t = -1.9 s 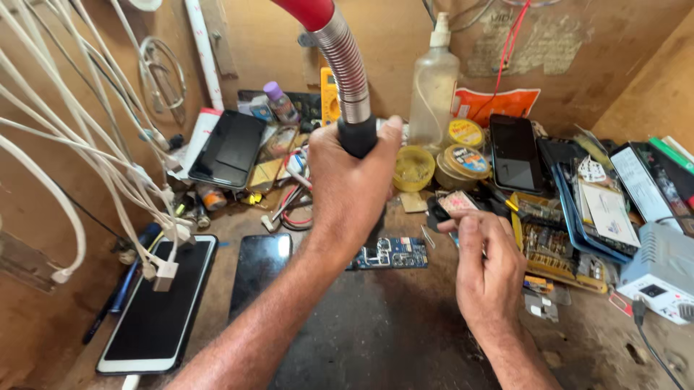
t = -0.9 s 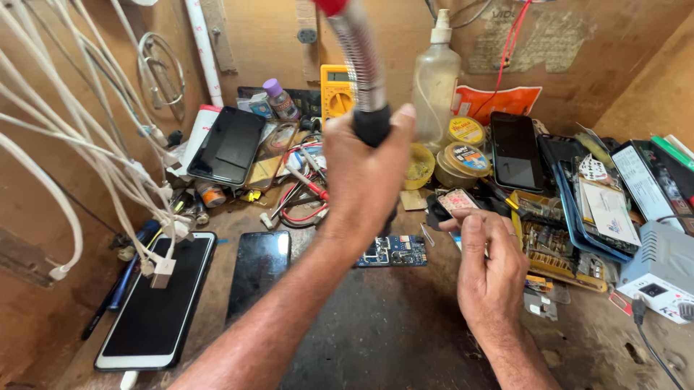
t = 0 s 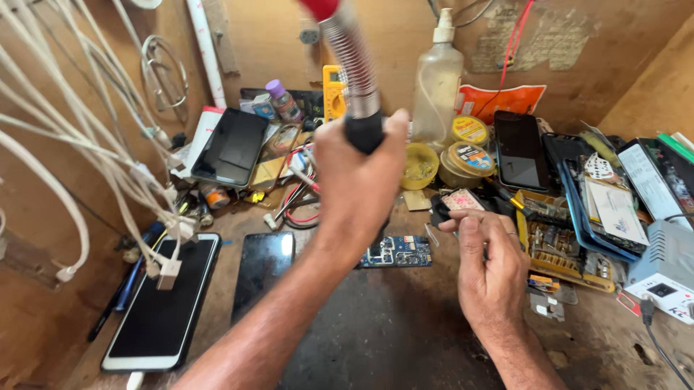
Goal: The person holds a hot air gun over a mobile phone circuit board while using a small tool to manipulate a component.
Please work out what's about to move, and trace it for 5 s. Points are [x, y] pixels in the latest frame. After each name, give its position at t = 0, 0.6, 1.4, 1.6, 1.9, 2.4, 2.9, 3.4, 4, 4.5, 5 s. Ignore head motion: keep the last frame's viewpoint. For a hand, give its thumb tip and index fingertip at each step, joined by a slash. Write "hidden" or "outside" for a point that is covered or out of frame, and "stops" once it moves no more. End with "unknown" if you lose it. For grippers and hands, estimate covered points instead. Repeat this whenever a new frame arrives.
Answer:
hot air gun with red hose: [364, 131] [348, 129] [362, 138] [363, 131] [369, 131] [347, 125] [366, 134] [373, 124] [360, 134] [377, 123] [355, 120]
left hand: [400, 103]/[389, 145] [390, 116]/[387, 155] [400, 119]/[399, 146] [395, 115]/[392, 152] [397, 114]/[394, 150] [388, 115]/[388, 153] [400, 116]/[400, 149] [401, 103]/[395, 142] [396, 115]/[398, 145] [404, 113]/[398, 150] [392, 106]/[386, 146]

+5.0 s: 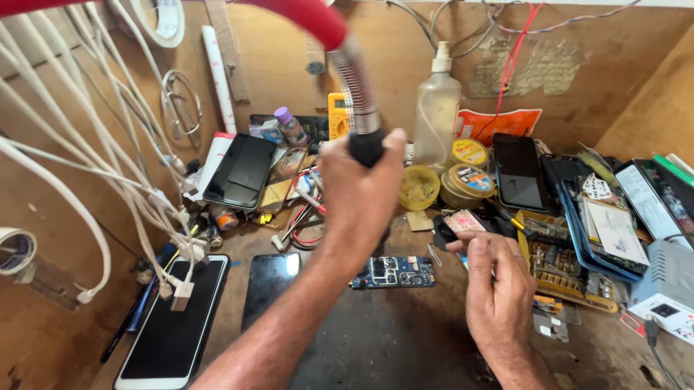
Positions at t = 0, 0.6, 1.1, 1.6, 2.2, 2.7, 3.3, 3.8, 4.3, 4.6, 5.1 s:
hot air gun with red hose: [367, 146] [375, 161] [370, 149] [359, 150] [377, 149] [361, 152] [381, 154] [367, 145] [373, 154] [382, 150] [370, 163]
left hand: [401, 134]/[395, 170] [407, 144]/[406, 177] [404, 138]/[397, 174] [391, 142]/[388, 177] [404, 140]/[397, 174] [398, 138]/[389, 174] [407, 143]/[400, 175] [402, 128]/[395, 165] [412, 137]/[411, 174] [420, 141]/[419, 177] [409, 145]/[407, 181]

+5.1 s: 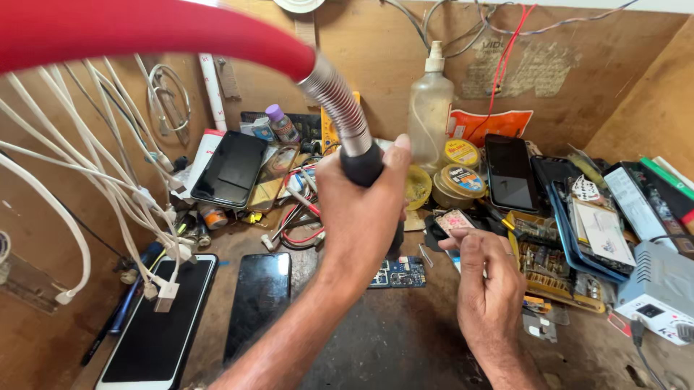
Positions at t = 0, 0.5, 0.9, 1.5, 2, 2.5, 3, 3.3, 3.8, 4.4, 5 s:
hot air gun with red hose: [361, 165] [304, 185] [285, 176] [286, 177] [284, 181] [296, 186] [298, 183] [303, 186] [301, 181] [292, 185] [320, 186]
blue phone circuit board: [387, 274] [387, 274] [387, 274] [387, 274] [387, 274] [387, 274] [376, 271] [371, 272] stops
yellow and black screwdriver: [502, 220] [502, 220] [503, 218] [545, 219] [483, 214] [474, 293] [460, 305] [454, 317] [473, 304] [476, 300] [482, 293]
left hand: [401, 147]/[398, 183] [361, 145]/[356, 182] [350, 136]/[338, 186] [346, 133]/[336, 185] [350, 135]/[336, 189] [357, 138]/[341, 193] [363, 139]/[346, 196] [368, 141]/[348, 192] [370, 137]/[355, 190] [357, 145]/[346, 193] [381, 152]/[366, 201]
right hand: [471, 237]/[456, 242] [519, 233]/[511, 223] [510, 215]/[520, 216] [547, 223]/[554, 223] [506, 224]/[515, 238] [500, 296]/[496, 311] [482, 304]/[495, 308] [471, 318]/[478, 314] [487, 325]/[501, 321] [409, 286]/[405, 249] [471, 310]/[479, 294]

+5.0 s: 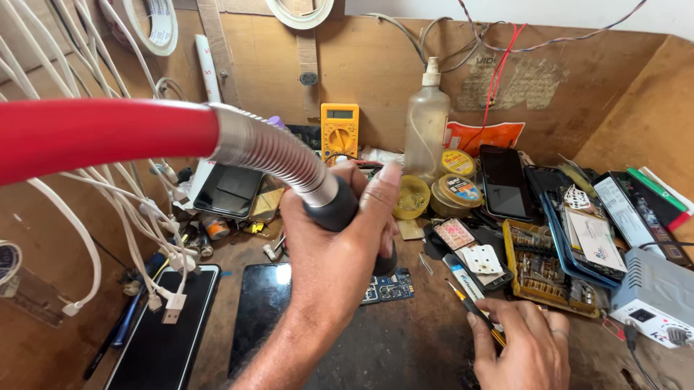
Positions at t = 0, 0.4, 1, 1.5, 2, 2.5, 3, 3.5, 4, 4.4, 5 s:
hot air gun with red hose: [333, 204] [327, 199] [314, 194] [321, 188] [365, 185] [383, 185] [374, 172] [386, 172] stops
small thin metal tool: [425, 263] [425, 263] [411, 290] [435, 280] [432, 264] [428, 269] [424, 272] [418, 270] [414, 267] [409, 267] [403, 273]
left hand: [392, 171]/[378, 217] [385, 167]/[368, 216] [370, 158]/[352, 209] [378, 157]/[364, 205] [412, 167]/[404, 204] [424, 169]/[414, 204] [415, 160]/[416, 186] [426, 158]/[414, 195] stops
right hand: [476, 322]/[484, 306] [453, 284]/[452, 275] [426, 297]/[431, 294] [448, 281]/[447, 288] [437, 275]/[434, 269] [427, 280]/[428, 271] [426, 285]/[428, 278] [420, 285]/[426, 284] [418, 286]/[421, 282] [419, 289]/[420, 281] [411, 291]/[415, 283]

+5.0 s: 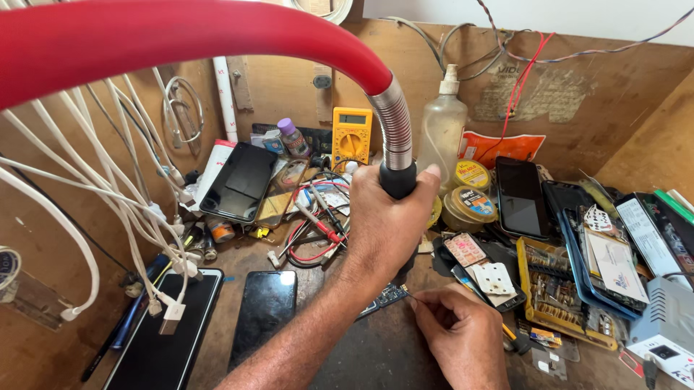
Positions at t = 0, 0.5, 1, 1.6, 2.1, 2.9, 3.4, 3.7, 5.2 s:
right hand: [414, 304]/[419, 296] [418, 305]/[421, 299] [428, 295]/[431, 288] [426, 298]/[426, 291] [423, 301]/[424, 294] [418, 303]/[418, 298] stops

